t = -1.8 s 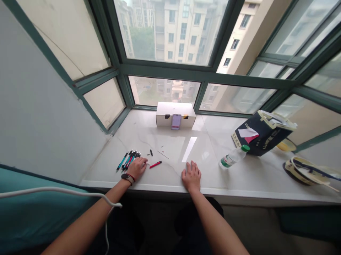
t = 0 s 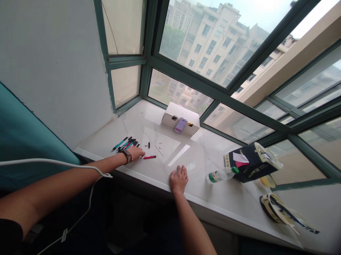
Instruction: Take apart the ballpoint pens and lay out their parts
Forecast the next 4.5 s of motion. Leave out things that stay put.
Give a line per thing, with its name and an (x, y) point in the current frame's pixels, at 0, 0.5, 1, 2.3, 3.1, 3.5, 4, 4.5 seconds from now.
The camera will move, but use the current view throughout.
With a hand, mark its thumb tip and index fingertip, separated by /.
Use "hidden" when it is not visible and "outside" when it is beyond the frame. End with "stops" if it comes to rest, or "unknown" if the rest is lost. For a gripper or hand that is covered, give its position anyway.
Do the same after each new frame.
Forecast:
right hand: (175, 172)/(179, 166) (175, 172)/(179, 166) (160, 164)/(160, 157) (150, 163)/(148, 162) (152, 163)/(150, 162) stops

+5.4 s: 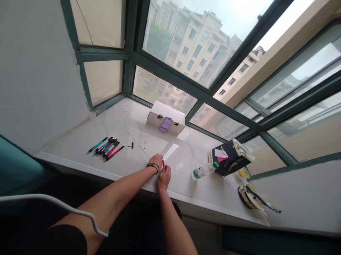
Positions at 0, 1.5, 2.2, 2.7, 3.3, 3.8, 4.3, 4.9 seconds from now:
red pen barrel: (164, 165) (154, 166) (155, 166) (155, 166) (131, 151) (121, 153) (124, 160) (127, 166)
left hand: (162, 159)/(161, 160) (150, 163)/(150, 163) (156, 167)/(155, 166) (156, 167)/(158, 166) (134, 145)/(132, 146) (122, 153)/(125, 154) (126, 160)/(127, 162) (129, 165)/(132, 163)
right hand: (165, 168)/(163, 166) (157, 168)/(156, 167) (157, 168)/(155, 167) (156, 168)/(156, 165) (157, 169)/(157, 167) (158, 169)/(157, 168) (158, 169)/(157, 168) (148, 157)/(148, 155)

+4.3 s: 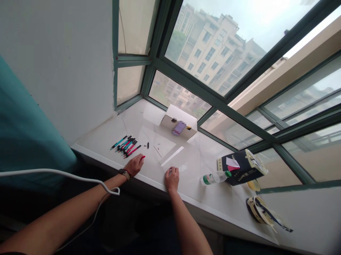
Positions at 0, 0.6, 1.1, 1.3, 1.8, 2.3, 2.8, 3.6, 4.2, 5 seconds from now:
thin ink refill: (158, 152) (158, 152) (152, 152) (148, 156) (148, 158) stops
small pen spring: (159, 144) (159, 144) (159, 144) (159, 144) (159, 144) (159, 144) (160, 145) (151, 157) (147, 157) hidden
right hand: (170, 170)/(169, 169) (162, 158)/(162, 156) (155, 153)/(153, 151) (151, 153)/(150, 154) (150, 159)/(150, 153) (162, 145)/(160, 143) (161, 145)/(160, 145) (155, 156)/(154, 154) (150, 158)/(150, 155) (150, 145)/(149, 143)

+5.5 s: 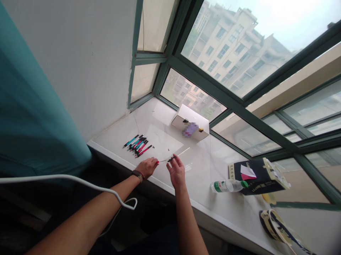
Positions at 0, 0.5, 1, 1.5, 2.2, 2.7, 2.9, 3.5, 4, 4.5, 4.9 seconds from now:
black pen grip section: (170, 159) (168, 159) (164, 159) (160, 161) (160, 161) (164, 159) (164, 160) (166, 163) stops
right hand: (174, 160)/(175, 155) (172, 159)/(173, 154) (167, 161)/(167, 156) (163, 161)/(163, 158) (161, 159)/(163, 158) (163, 160)/(162, 157) (165, 163)/(161, 160) (167, 165)/(164, 161) (165, 165)/(164, 165) stops

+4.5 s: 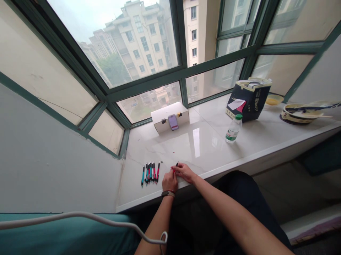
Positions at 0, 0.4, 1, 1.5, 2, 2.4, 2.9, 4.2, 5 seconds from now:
silver pen tip cone: (161, 161) (161, 161) (161, 161) (161, 161) (161, 161) (161, 161) (161, 161) (161, 161) (173, 160)
right hand: (175, 168)/(175, 168) (175, 168)/(175, 168) (176, 168)/(173, 166) (175, 167)/(174, 167) (175, 167)/(174, 167) (176, 167)/(176, 168) (176, 167)/(176, 168) (170, 158)/(170, 160) (172, 160)/(172, 160)

